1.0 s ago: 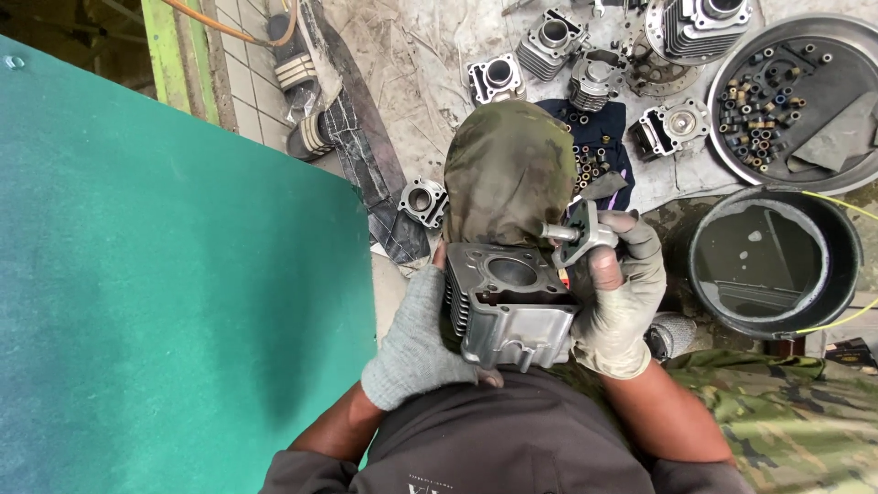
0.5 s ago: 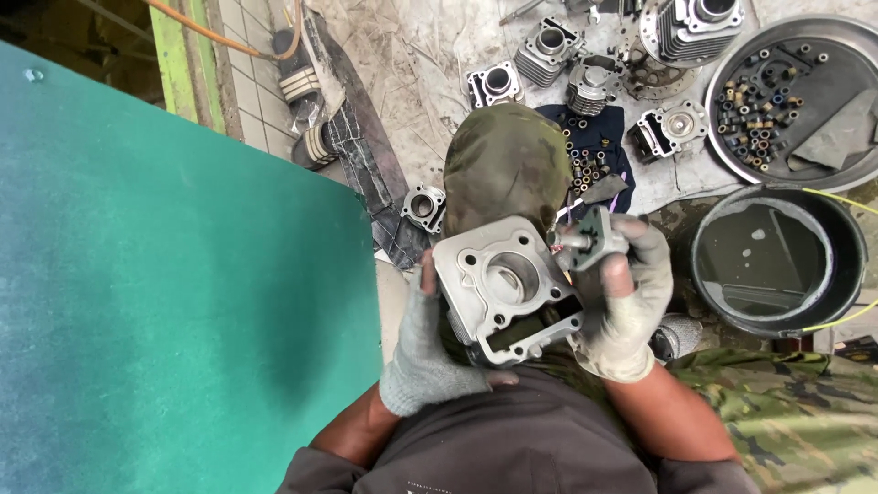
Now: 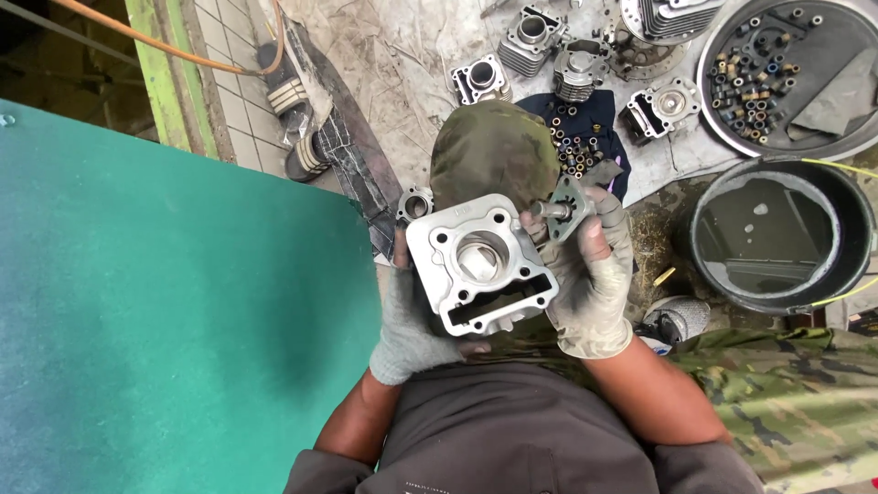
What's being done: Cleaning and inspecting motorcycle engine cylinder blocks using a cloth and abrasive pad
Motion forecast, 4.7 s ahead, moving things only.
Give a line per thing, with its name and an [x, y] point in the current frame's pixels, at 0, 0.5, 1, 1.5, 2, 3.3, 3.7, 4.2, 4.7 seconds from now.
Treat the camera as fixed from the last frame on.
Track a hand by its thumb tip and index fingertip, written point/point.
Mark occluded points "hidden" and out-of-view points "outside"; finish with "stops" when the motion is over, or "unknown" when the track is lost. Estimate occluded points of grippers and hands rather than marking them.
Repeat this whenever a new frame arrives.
finned aluminium cylinder block: [480, 266] [429, 244] [420, 245] [420, 248] [418, 249] [446, 287] [462, 263] [427, 284] [439, 293]
small metal cam chain tensioner: [565, 210] [634, 160] [481, 270] [450, 283] [480, 260] [420, 304] [443, 268] [389, 303] [405, 322]
left hand: [396, 232]/[485, 232] [404, 248]/[459, 200] [377, 268]/[394, 196] [373, 270]/[388, 204] [367, 264]/[390, 200] [388, 256]/[447, 233] [388, 224]/[449, 229] [377, 375]/[375, 228] [438, 328]/[398, 255]
right hand: [592, 228]/[585, 196] [663, 180]/[655, 147] [484, 286]/[491, 259] [456, 290]/[462, 266] [479, 276]/[489, 245] [450, 354]/[454, 261] [462, 335]/[480, 241] [414, 346]/[415, 283] [425, 358]/[412, 294]

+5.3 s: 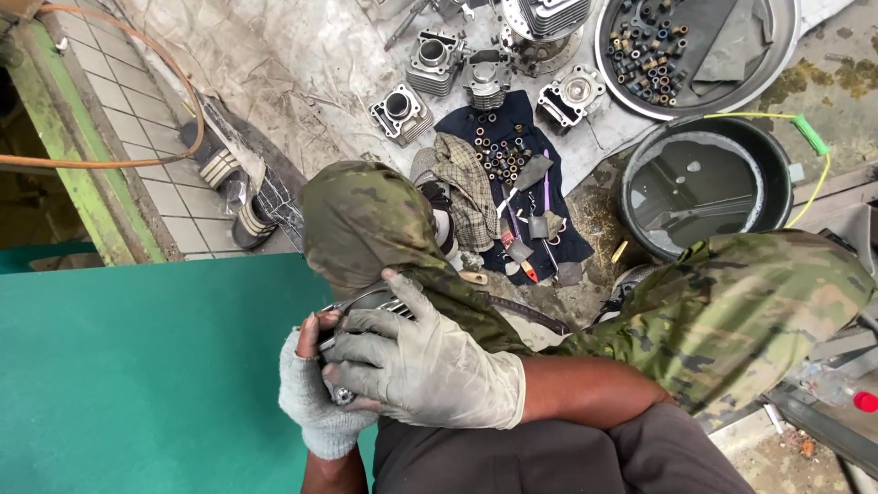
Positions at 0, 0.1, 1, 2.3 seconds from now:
finned aluminium cylinder block: [364, 329] [361, 328] [335, 318] [329, 319]
small metal cam chain tensioner: [342, 391] [339, 392] [307, 392] [300, 393]
left hand: [369, 394]/[311, 322] [358, 379]/[309, 321] [343, 404]/[296, 329] [336, 404]/[289, 334]
right hand: [337, 399]/[329, 373] [335, 396]/[324, 373] [308, 399]/[291, 374] [297, 392]/[285, 377]

